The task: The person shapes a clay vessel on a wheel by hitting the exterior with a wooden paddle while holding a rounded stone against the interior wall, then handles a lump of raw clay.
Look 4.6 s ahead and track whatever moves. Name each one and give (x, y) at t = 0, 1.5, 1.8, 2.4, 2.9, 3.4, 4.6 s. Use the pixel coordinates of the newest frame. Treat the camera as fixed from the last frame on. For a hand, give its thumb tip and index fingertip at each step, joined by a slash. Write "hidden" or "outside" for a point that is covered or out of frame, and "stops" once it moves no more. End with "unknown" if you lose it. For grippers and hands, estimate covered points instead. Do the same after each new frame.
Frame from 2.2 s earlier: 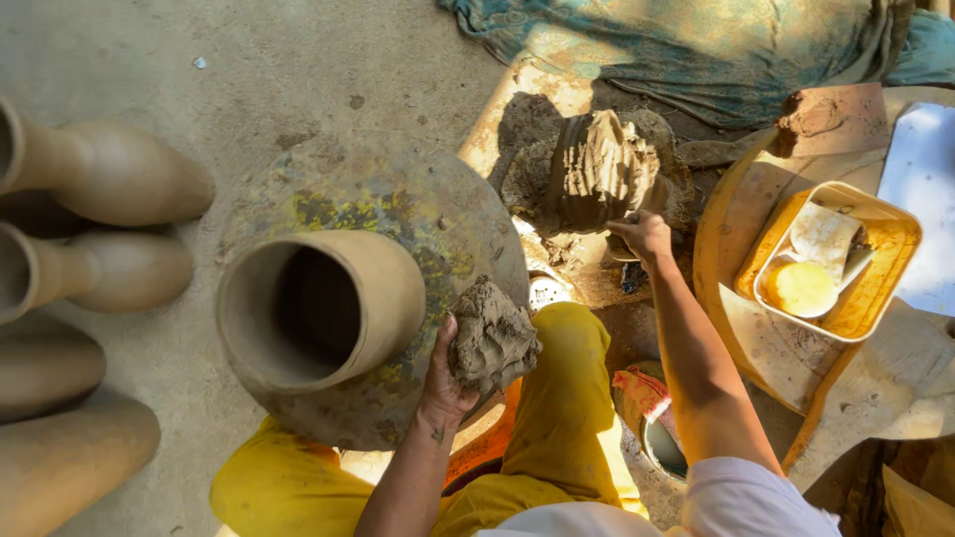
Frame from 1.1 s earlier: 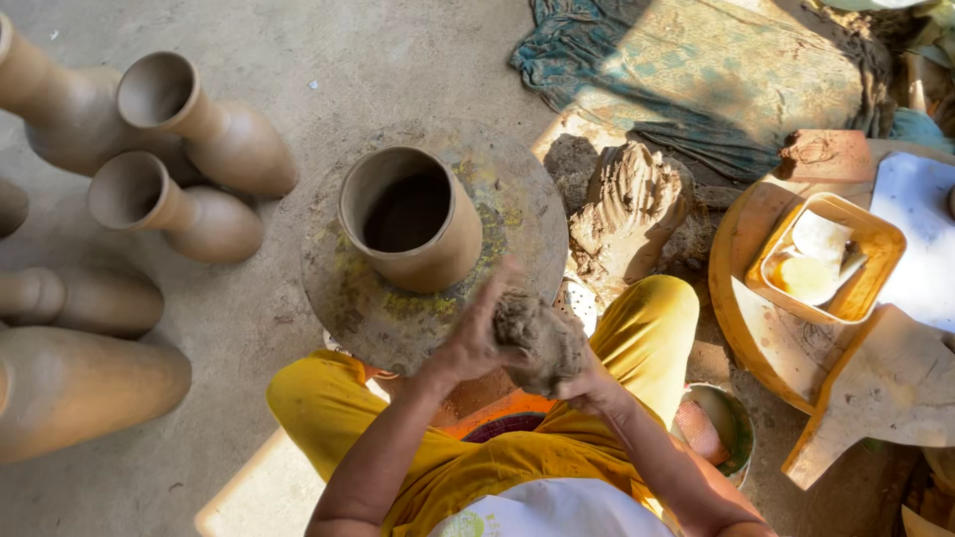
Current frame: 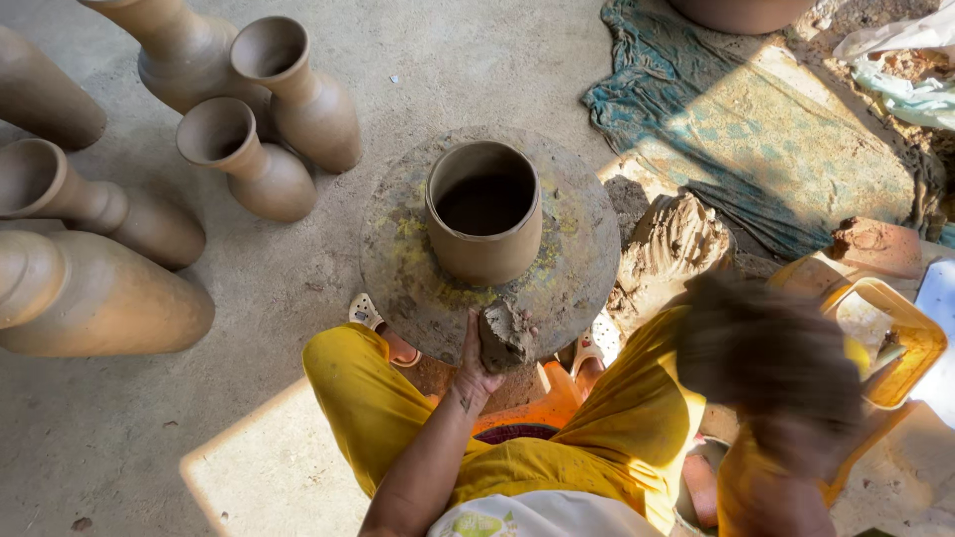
lump of raw clay: (507, 334) (547, 348) (495, 343) (522, 349) (544, 347) (529, 363) (554, 343)
left hand: (471, 306)/(507, 300) (555, 365)/(525, 313) (462, 306)/(492, 300) (483, 304)/(523, 285) (538, 360)/(523, 269) (530, 328)/(509, 301) (549, 360)/(531, 254)
right hand: (698, 400)/(689, 377) (531, 356)/(534, 349) (586, 399)/(583, 350) (645, 328)/(612, 292) (536, 374)/(544, 322) (525, 369)/(530, 356) (556, 394)/(552, 328)

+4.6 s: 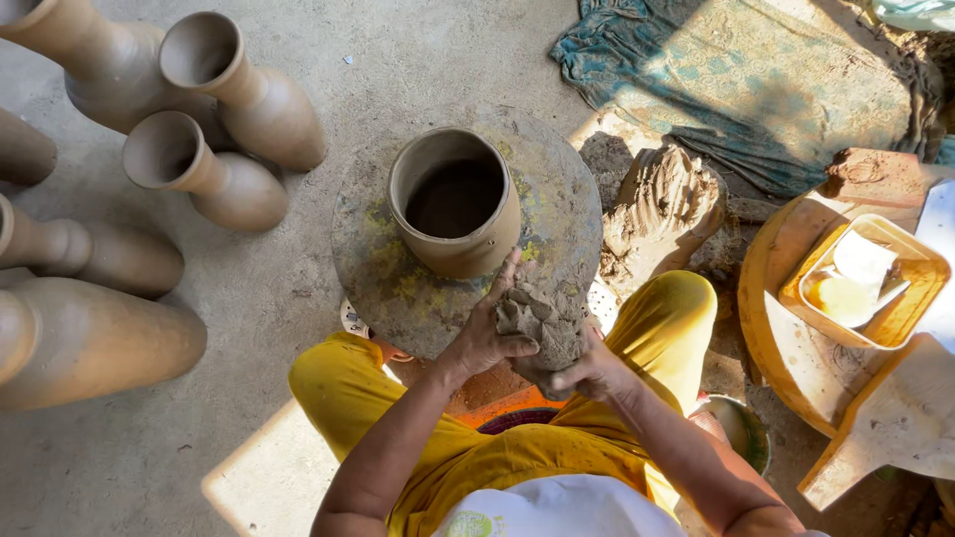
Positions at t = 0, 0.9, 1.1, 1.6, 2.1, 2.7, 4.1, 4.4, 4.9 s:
lump of raw clay: (542, 331) (483, 315) (478, 316) (520, 326) (517, 340) (502, 331) (486, 346) stops
left hand: (535, 355)/(503, 241) (444, 286)/(474, 276) (437, 298)/(477, 272) (454, 310)/(493, 251) (502, 334)/(501, 304) (507, 343)/(483, 295) (482, 332)/(476, 323) stops
right hand: (550, 382)/(540, 311) (552, 371)/(563, 345) (626, 324)/(602, 285) (576, 369)/(580, 266) (508, 395)/(522, 307) (503, 370)/(522, 303) (492, 378)/(500, 307) stops

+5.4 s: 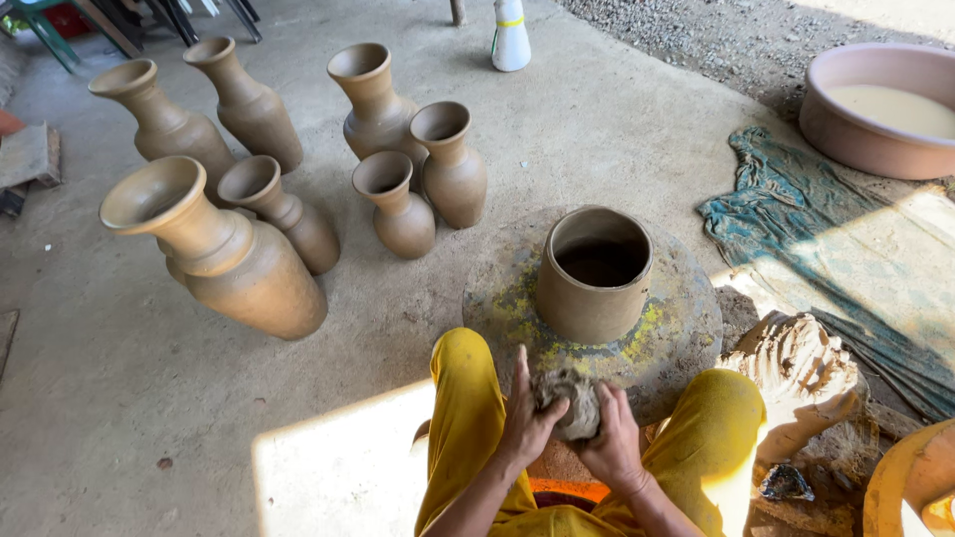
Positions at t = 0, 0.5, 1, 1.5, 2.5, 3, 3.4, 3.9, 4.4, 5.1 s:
lump of raw clay: (569, 406) (554, 381) (600, 388) (595, 361) (604, 365) (606, 380) (601, 362) (620, 350) (603, 343) (606, 341)
left hand: (567, 402)/(518, 352) (572, 386)/(565, 364) (599, 394)/(583, 327) (613, 353)/(603, 317) (629, 404)/(617, 330) (624, 400)/(608, 326) (635, 403)/(618, 338) (642, 402)/(617, 302) (624, 377)/(610, 324) (626, 380)/(615, 334)
right hand: (561, 438)/(600, 381) (565, 426)/(582, 376) (600, 450)/(618, 341) (577, 422)/(625, 346) (577, 419)/(639, 346) (595, 454)/(627, 344) (572, 425)/(654, 355) (586, 414)/(650, 339) (602, 445)/(646, 343) (586, 442)/(645, 340)

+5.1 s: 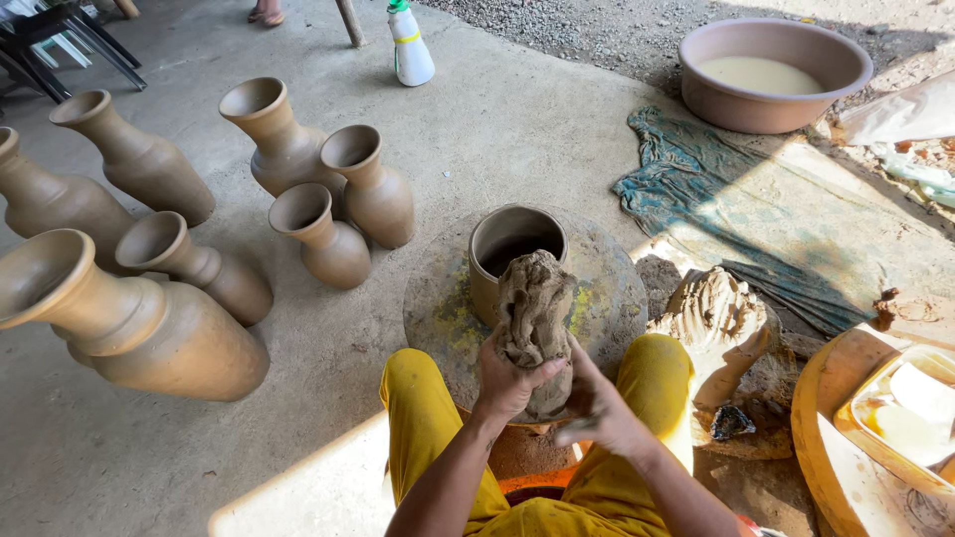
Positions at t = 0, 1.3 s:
lump of raw clay: (536, 328) (588, 344)
left hand: (560, 361)/(544, 320) (602, 401)/(578, 348)
right hand: (541, 429)/(576, 318) (591, 319)/(603, 260)

